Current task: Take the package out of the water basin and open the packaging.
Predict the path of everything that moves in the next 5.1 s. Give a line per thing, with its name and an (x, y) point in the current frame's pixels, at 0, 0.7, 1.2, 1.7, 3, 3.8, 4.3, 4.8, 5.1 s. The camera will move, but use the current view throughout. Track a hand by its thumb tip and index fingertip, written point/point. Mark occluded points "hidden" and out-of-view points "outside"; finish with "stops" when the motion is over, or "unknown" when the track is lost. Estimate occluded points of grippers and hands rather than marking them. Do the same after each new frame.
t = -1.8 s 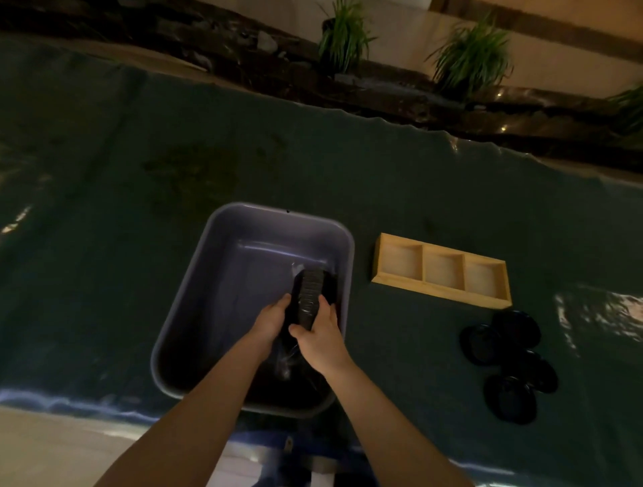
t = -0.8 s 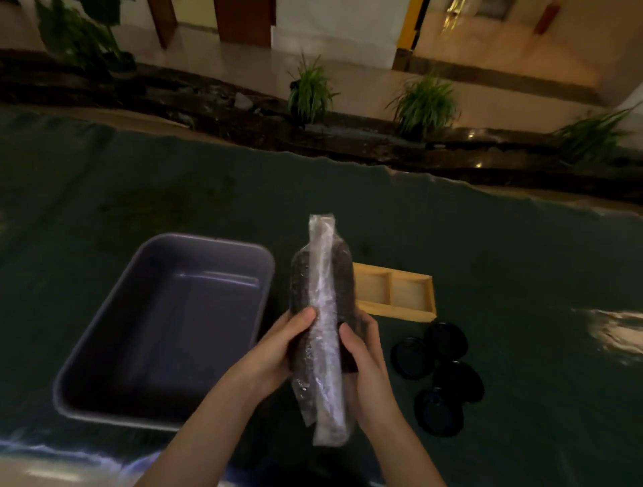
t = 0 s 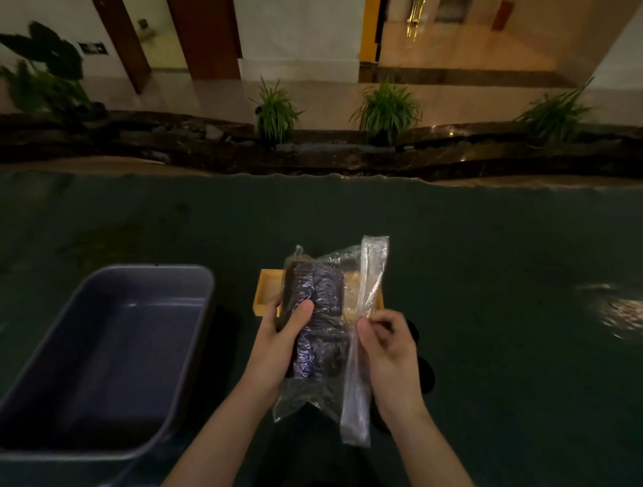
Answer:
clear plastic bag: (332, 331) (283, 320) (281, 319) (286, 311) (294, 370) (292, 374) (296, 375) (291, 381) (288, 380)
main stack of small black bowls: (313, 319) (253, 310) (249, 308) (252, 302) (284, 389) (287, 358) stops
left hand: (315, 306)/(300, 288) (259, 296)/(248, 281) (252, 293)/(239, 279) (251, 288)/(246, 281) (244, 333)/(247, 335) (253, 369)/(260, 335) (249, 383)/(266, 353) (263, 381)/(264, 347) (255, 374)/(256, 340)
right hand: (357, 323)/(360, 321) (336, 310)/(332, 313) (314, 320)/(336, 307) (359, 300)/(347, 309) (365, 338)/(361, 338) (314, 397)/(310, 377) (312, 421)/(321, 426) (299, 401)/(292, 326) (298, 404)/(285, 331)

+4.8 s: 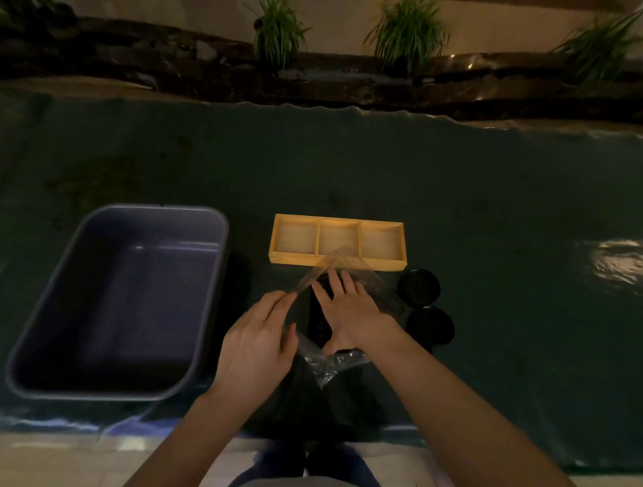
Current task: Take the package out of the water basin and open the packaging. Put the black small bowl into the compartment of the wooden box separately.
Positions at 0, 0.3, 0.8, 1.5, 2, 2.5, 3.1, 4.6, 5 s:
clear plastic bag: (327, 336) (324, 336) (322, 338) (323, 338) (312, 358) (276, 316) (315, 340) stops
main stack of small black bowls: (321, 315) (321, 315) (321, 315) (320, 307) (322, 282) (389, 279) (414, 292) (264, 243) (207, 225)
left hand: (294, 334)/(295, 300) (285, 327)/(285, 292) (286, 326)/(286, 292) (291, 319)/(291, 285) (279, 281)/(284, 267) (335, 314)/(340, 292) (336, 257)/(336, 233) (318, 289)/(253, 211) (299, 282)/(236, 214)
right hand: (325, 350)/(315, 276) (321, 351)/(306, 280) (322, 346)/(307, 290) (313, 329)/(309, 284) (308, 323)/(307, 254) (367, 318)/(390, 237) (388, 308)/(393, 245) (340, 265)/(353, 232) (321, 269)/(341, 239)

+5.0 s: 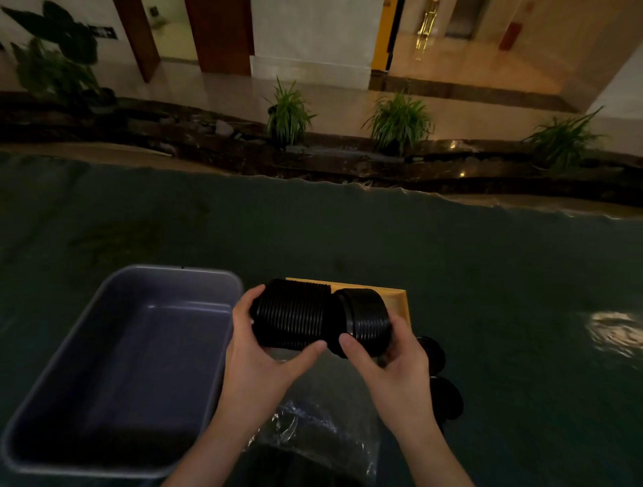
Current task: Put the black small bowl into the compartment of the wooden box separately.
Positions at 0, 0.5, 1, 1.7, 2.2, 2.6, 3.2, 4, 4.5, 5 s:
main stack of small black bowls: (293, 314) (252, 313) (258, 291) (309, 283) (351, 297) (340, 296) (320, 287) (350, 294) (386, 318) (391, 299)
short stack of small black bowls: (362, 320) (318, 300) (307, 293) (304, 296) stops
short stack of small black bowls: hidden hidden hidden hidden hidden (374, 300) (350, 293) (346, 299) stops
left hand: (326, 352)/(270, 286) (281, 337)/(233, 291) (285, 306)/(240, 272) (335, 303)/(292, 264) (360, 323)/(336, 278) (357, 319)/(336, 279) (339, 306)/(319, 269) (359, 297)/(336, 274) (371, 322)/(369, 298) (363, 318)/(352, 292)
right hand: (346, 341)/(360, 311) (308, 314)/(319, 292) (301, 316)/(301, 294) (335, 285)/(330, 284) (355, 307)/(369, 286) (365, 304)/(372, 285) (343, 306)/(349, 288) (356, 334)/(359, 295) (391, 325)/(406, 306) (401, 301)/(407, 295)

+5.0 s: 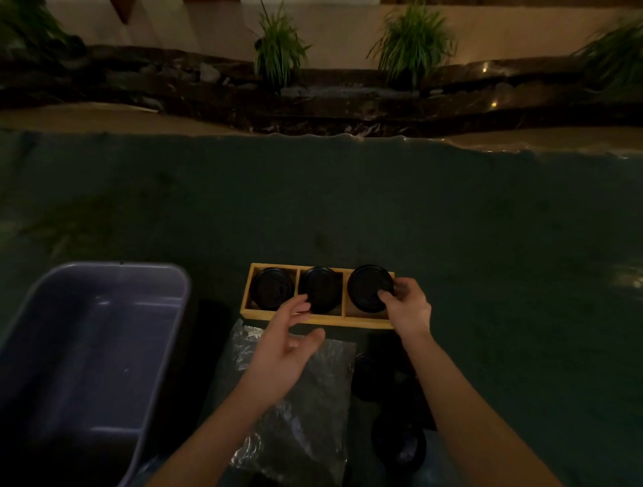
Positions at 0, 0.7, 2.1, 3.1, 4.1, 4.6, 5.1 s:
small black bowl: (374, 377) (374, 377) (373, 386) (375, 418) hidden hidden hidden
small black bowl: (399, 442) (399, 442) (398, 438) (367, 404) hidden hidden hidden
small black bowl: (428, 401) (428, 401) (428, 401) (433, 408) (347, 377) hidden hidden
small black bowl: (413, 350) (413, 350) (413, 350) (413, 350) (410, 358) (377, 391) (372, 372)
left hand: (319, 330)/(307, 295) (320, 354)/(325, 343) (375, 383)/(370, 354) (369, 404)/(373, 375) (351, 363)/(353, 346) (380, 381)/(377, 352) (348, 395)/(337, 357)
right hand: (382, 290)/(392, 282) (390, 312)/(398, 308) (415, 453)/(431, 456) (430, 417)/(434, 418) (430, 362)/(435, 357) (399, 386)/(401, 391) (379, 374)/(388, 362)

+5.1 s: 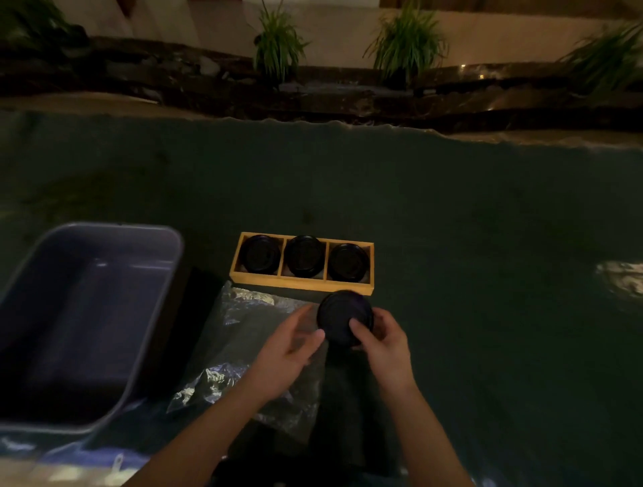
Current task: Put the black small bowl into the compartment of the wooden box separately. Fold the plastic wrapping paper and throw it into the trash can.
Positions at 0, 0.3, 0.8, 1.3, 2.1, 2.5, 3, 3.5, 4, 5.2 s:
clear plastic bag: (253, 356) (253, 356) (253, 356) (253, 356) (253, 356) (254, 372) (258, 351) (252, 346) (256, 315) (228, 275)
small black bowl: (345, 317) (350, 264) (347, 255) (353, 257) stops
left hand: (321, 332)/(313, 303) (270, 350)/(274, 332) (231, 356)/(237, 346) (232, 350)/(239, 339) (225, 346)/(207, 320) (227, 344)/(224, 352) (197, 311)/(211, 314) (202, 320)/(214, 315) (187, 288)/(208, 269) (254, 261)/(262, 263)
right hand: (351, 320)/(360, 310) (357, 268)/(367, 264) (354, 256)/(367, 261) (361, 258)/(369, 268) (329, 340)/(338, 349) (304, 370)/(319, 371) (340, 345)/(333, 351) (363, 326)/(352, 321) (386, 309)/(367, 299) (226, 290)/(324, 206)

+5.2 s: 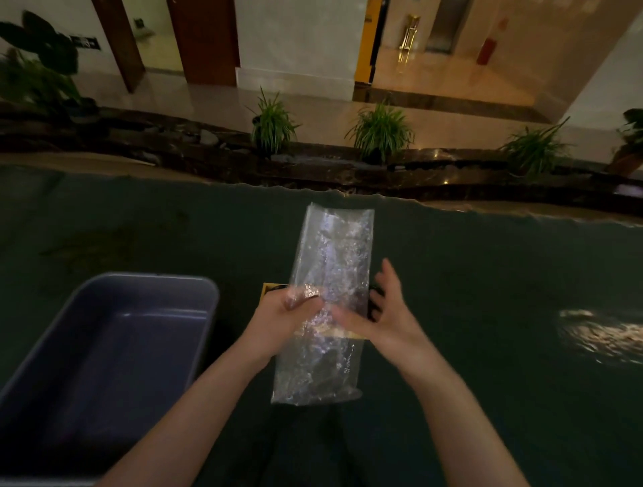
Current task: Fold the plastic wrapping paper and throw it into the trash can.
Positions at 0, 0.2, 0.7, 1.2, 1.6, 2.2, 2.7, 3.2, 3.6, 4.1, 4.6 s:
clear plastic bag: (325, 306) (330, 305) (329, 307) (326, 315) (326, 297) (312, 293) (351, 325) outside outside outside outside
left hand: (318, 301)/(325, 302) (317, 300)/(326, 298) (296, 304)/(310, 287) (284, 279)/(298, 257) (312, 305)/(317, 294) (292, 300)/(296, 286) (324, 338)/(326, 316) (470, 472)/(481, 453) outside outside outside
right hand: (331, 316)/(375, 258) (345, 309)/(338, 295) (355, 296)/(345, 276) (351, 284)/(351, 286) (345, 299)/(364, 243) (330, 312)/(328, 292) (383, 351)/(377, 361) outside outside outside outside

